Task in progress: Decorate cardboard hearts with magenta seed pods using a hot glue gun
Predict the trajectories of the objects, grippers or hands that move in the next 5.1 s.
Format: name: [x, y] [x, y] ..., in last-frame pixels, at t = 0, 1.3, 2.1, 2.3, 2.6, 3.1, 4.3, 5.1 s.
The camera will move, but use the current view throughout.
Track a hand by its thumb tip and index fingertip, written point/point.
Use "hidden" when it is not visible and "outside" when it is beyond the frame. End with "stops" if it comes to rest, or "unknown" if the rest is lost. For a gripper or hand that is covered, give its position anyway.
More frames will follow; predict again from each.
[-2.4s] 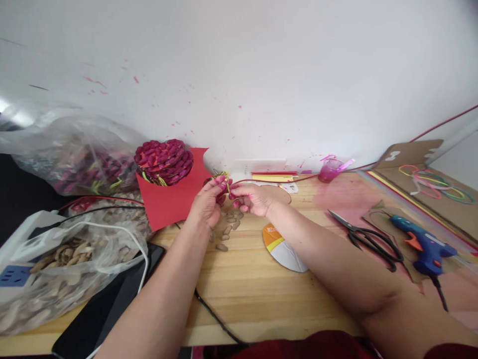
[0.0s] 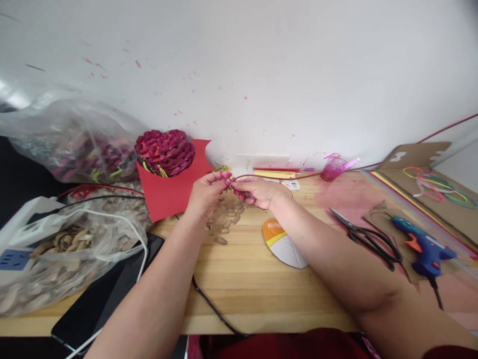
magenta seed pods on yellow-green string: [231, 185] [231, 182] [243, 180] [237, 183] [237, 184] [237, 186] [232, 184] [231, 184]
left hand: [234, 179]/[230, 175] [231, 171]/[233, 175] [242, 180]/[243, 192] [238, 172]/[241, 182] [241, 174]/[241, 186] [243, 181]/[244, 194] [233, 171]/[228, 173] [223, 162]/[226, 174]
right hand: [228, 186]/[234, 187] [236, 179]/[240, 181] [248, 168]/[249, 178] [243, 168]/[243, 177] [237, 173]/[237, 185] [231, 176]/[232, 179] [230, 174]/[231, 182] [231, 174]/[233, 177]

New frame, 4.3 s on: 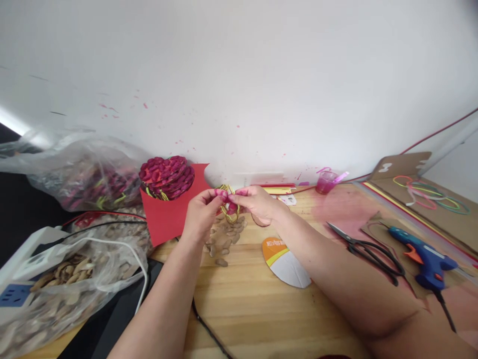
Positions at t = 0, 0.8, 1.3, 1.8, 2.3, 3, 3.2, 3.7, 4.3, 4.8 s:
left hand: [229, 193]/[225, 195] [220, 185]/[223, 195] [232, 196]/[227, 195] [228, 192]/[223, 193] [229, 193]/[222, 191] [227, 193]/[219, 186] stops
right hand: [226, 196]/[228, 202] [228, 195]/[230, 197] [226, 196]/[229, 201] [223, 203]/[229, 211] [224, 203]/[229, 214] [224, 198]/[227, 205] [226, 196]/[227, 202] [226, 196]/[228, 202] [227, 197]/[232, 209] [225, 201]/[228, 207]

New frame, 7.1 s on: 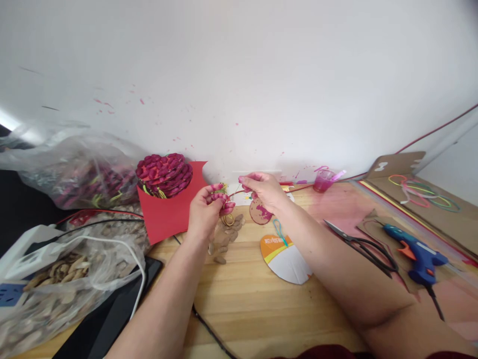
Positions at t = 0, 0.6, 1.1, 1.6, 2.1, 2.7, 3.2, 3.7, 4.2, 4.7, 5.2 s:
left hand: [230, 195]/[221, 187] [229, 193]/[220, 187] [232, 193]/[222, 188] [232, 193]/[222, 189] [232, 195]/[223, 191] [229, 192]/[220, 180] stops
right hand: [238, 178]/[242, 182] [230, 203]/[230, 202] [230, 191]/[229, 191] [230, 190]/[227, 188] [231, 194]/[228, 190] [228, 187]/[229, 183] [228, 191]/[229, 191] [225, 194]/[227, 195] stops

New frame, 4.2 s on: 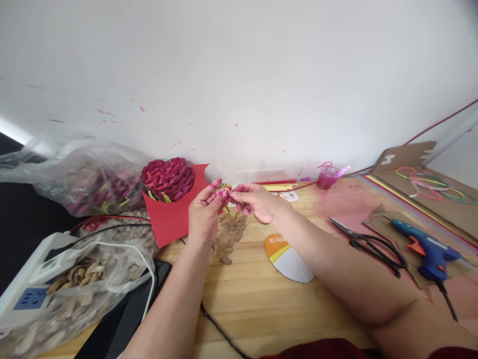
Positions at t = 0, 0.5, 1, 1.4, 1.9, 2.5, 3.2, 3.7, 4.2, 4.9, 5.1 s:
right hand: [229, 194]/[234, 196] [228, 194]/[234, 195] [230, 195]/[233, 197] [228, 197]/[233, 200] [228, 198]/[234, 200] [230, 199]/[234, 201] [231, 204]/[235, 203] [228, 204]/[233, 202] [229, 201]/[228, 203] [229, 200]/[225, 199] [231, 197]/[233, 200]

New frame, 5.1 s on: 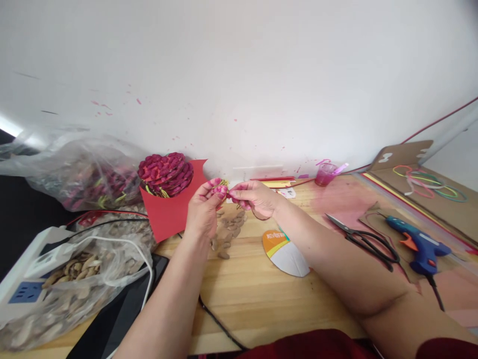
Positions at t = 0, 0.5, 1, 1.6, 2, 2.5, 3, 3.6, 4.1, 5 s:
left hand: [229, 190]/[218, 181] [234, 199]/[233, 184] [231, 195]/[220, 182] [228, 193]/[218, 181] [222, 189]/[222, 191] [222, 190]/[222, 196] [230, 197]/[231, 193] [232, 197]/[232, 199] [231, 197]/[230, 203] [230, 195]/[232, 206]

